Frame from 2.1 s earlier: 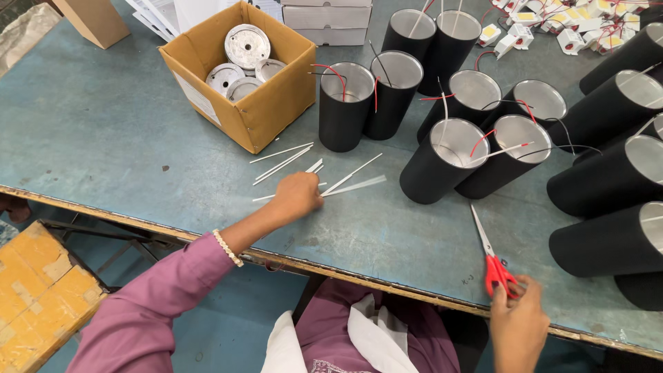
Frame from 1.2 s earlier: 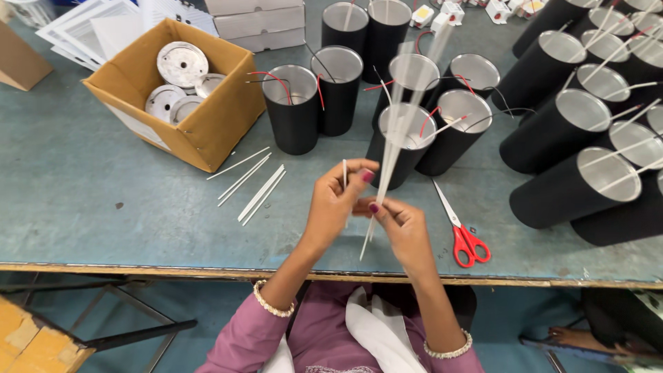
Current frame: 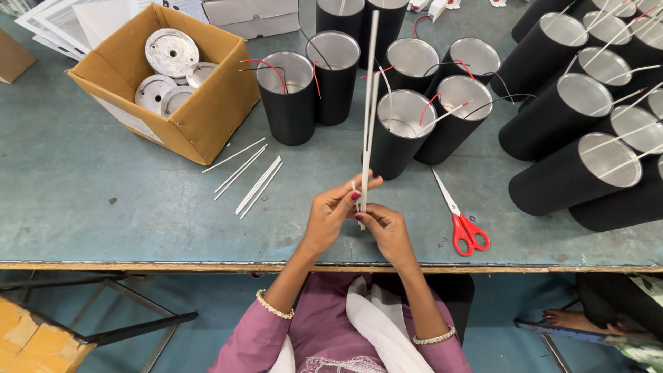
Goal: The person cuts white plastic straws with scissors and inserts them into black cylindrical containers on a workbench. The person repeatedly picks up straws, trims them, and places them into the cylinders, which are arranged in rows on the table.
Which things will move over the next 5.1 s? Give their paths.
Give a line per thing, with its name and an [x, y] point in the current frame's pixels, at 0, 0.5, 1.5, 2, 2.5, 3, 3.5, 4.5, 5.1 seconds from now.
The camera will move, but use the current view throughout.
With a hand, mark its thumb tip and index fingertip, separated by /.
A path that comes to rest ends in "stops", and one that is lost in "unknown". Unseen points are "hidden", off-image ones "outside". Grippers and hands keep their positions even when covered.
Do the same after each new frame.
red-handled scissors: [459, 218] [459, 218] [460, 220] [483, 261] [409, 304] [358, 269] [360, 267] [363, 275] [364, 278]
bunch of long white straws: [369, 140] [391, 153] [385, 215] [354, 230] [358, 231] [363, 233] stops
left hand: [355, 192]/[367, 172] [365, 208]/[376, 199] [354, 242]/[361, 244] [333, 239]/[339, 243] unknown
right hand: [359, 215]/[353, 210] [365, 223]/[362, 216] [456, 243]/[469, 233] [486, 288]/[500, 284] [419, 338]/[400, 320] [362, 289]/[354, 300] [361, 302]/[361, 302] [363, 302]/[368, 315] [363, 305]/[366, 317]

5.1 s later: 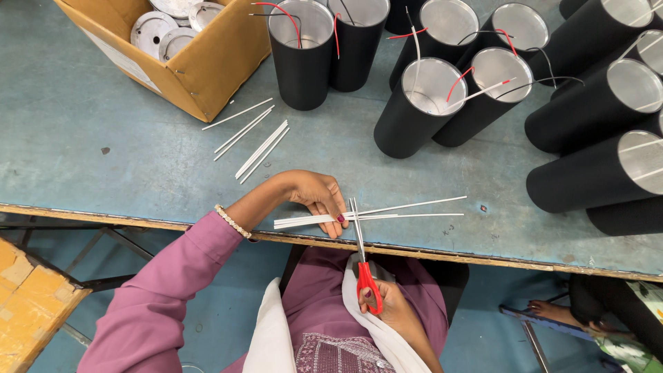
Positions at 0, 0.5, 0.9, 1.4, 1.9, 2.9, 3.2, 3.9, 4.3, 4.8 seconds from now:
red-handled scissors: [364, 263] [363, 265] [364, 265] [370, 271] [474, 261] [535, 232] stops
bunch of long white straws: [369, 214] [370, 215] [369, 215] [372, 214] [407, 211] [407, 212] [405, 206] [438, 187] [403, 180] [371, 175]
bunch of short white straw pieces: hidden hidden hidden hidden [262, 116] [247, 134] stops
left hand: [339, 220]/[342, 224] [340, 221]/[343, 224] [340, 220]/[342, 224] [338, 218]/[344, 222] [266, 110]/[264, 107] [380, 221]/[381, 211] [382, 218]/[380, 209] [387, 174]/[393, 177] [389, 171]/[412, 164] [365, 180]/[379, 166]
right hand: [358, 290]/[360, 301] [359, 287]/[359, 300] [365, 290]/[363, 305] [365, 298]/[361, 304] [457, 284]/[447, 284] [477, 250]/[475, 244] [414, 240]/[411, 229] [422, 189]/[416, 185] [391, 194]/[388, 186] [360, 200]/[361, 188]

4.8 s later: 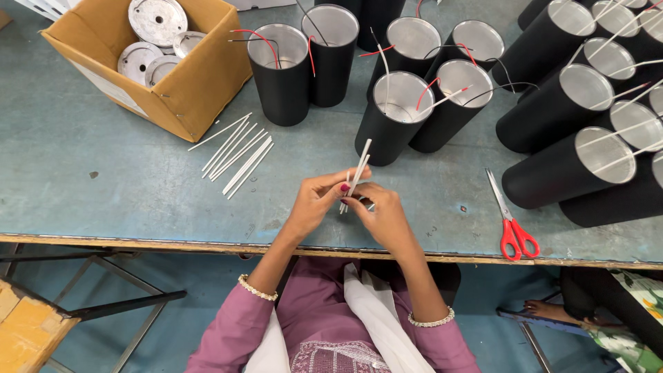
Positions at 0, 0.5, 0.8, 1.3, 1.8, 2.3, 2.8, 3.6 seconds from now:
red-handled scissors: [509, 221] [509, 221] [509, 221] [515, 221] [495, 272] [361, 266] [347, 250] [346, 251]
bunch of long white straws: [355, 178] [349, 181] [344, 168] [323, 212] [319, 218] stops
left hand: [348, 183]/[361, 168] [342, 190]/[353, 181] [343, 182]/[352, 172] [328, 207]/[333, 213] [323, 218]/[327, 222] stops
right hand: [346, 202]/[347, 191] [343, 203]/[343, 191] [343, 212]/[349, 192] [515, 250]/[534, 243] [476, 298]/[471, 291] [361, 296]/[355, 299] [345, 275]/[340, 286] [340, 282]/[341, 285]

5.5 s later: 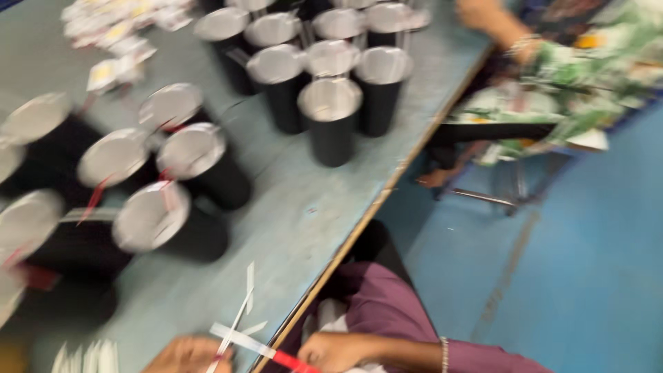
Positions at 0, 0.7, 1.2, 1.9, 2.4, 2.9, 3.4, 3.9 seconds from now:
red-handled scissors: [275, 354] [268, 357] [277, 338] [268, 318] [264, 317] [262, 321] [275, 268] [261, 254]
bunch of long white straws: [228, 337] [179, 312] [199, 319] [203, 348] [201, 361] [199, 369] [153, 366] outside
left hand: [220, 350]/[232, 346] [211, 313]/[176, 317] [209, 332]/[206, 327] outside/[211, 346] outside/[211, 360] outside/[213, 363] [173, 358]/[162, 354] outside
right hand: [309, 372]/outside [319, 363]/[315, 364] [323, 331]/[326, 333] [322, 301]/[326, 308] [321, 297]/[325, 306] [322, 296]/[326, 302] [332, 249]/[333, 246] [294, 210]/[292, 180]

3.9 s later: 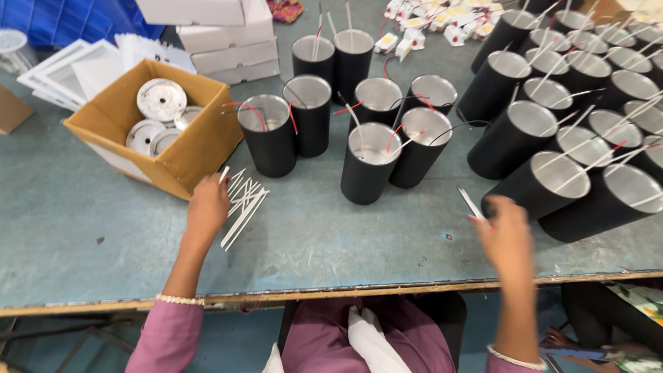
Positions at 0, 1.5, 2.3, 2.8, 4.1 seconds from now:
black cylinder with wires: [420, 145] [418, 142] [375, 208] stops
single white straw: hidden hidden [356, 243] [389, 226] [469, 133]
single white straw: hidden hidden [345, 244] [341, 215] [346, 161]
left hand: [227, 180]/[225, 180] [243, 214]/[245, 205] [357, 227]/[388, 213] [346, 187]/[375, 184] [377, 168]/[379, 165]
right hand: [469, 221]/[489, 199] [388, 156]/[446, 138] [386, 266]/[390, 251] [376, 242]/[368, 236] [424, 146]/[420, 136]

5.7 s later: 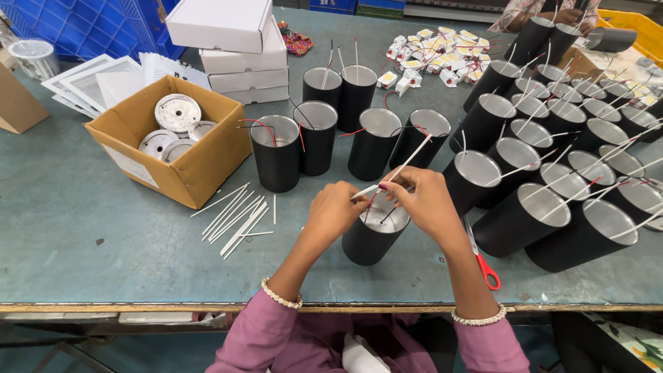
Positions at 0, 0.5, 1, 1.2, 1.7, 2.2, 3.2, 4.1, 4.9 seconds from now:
single white straw: [365, 192] [316, 198] [357, 200] [377, 185] [476, 156] [497, 158] [476, 142] [445, 162] [424, 175]
left hand: [367, 204]/[366, 202] [325, 173]/[345, 171] [357, 170]/[386, 152] [367, 151]/[400, 138] [405, 179]/[402, 175] [415, 188]/[414, 184] [415, 188]/[413, 182] [404, 201]/[403, 197] [389, 219]/[389, 205]
right hand: [384, 187]/[382, 184] [370, 219]/[369, 218] [372, 221]/[374, 217] [390, 208]/[390, 211] [462, 176]/[459, 171] [465, 169]/[463, 166] [448, 164]/[440, 159] [427, 180]/[430, 177] [408, 200]/[404, 198]

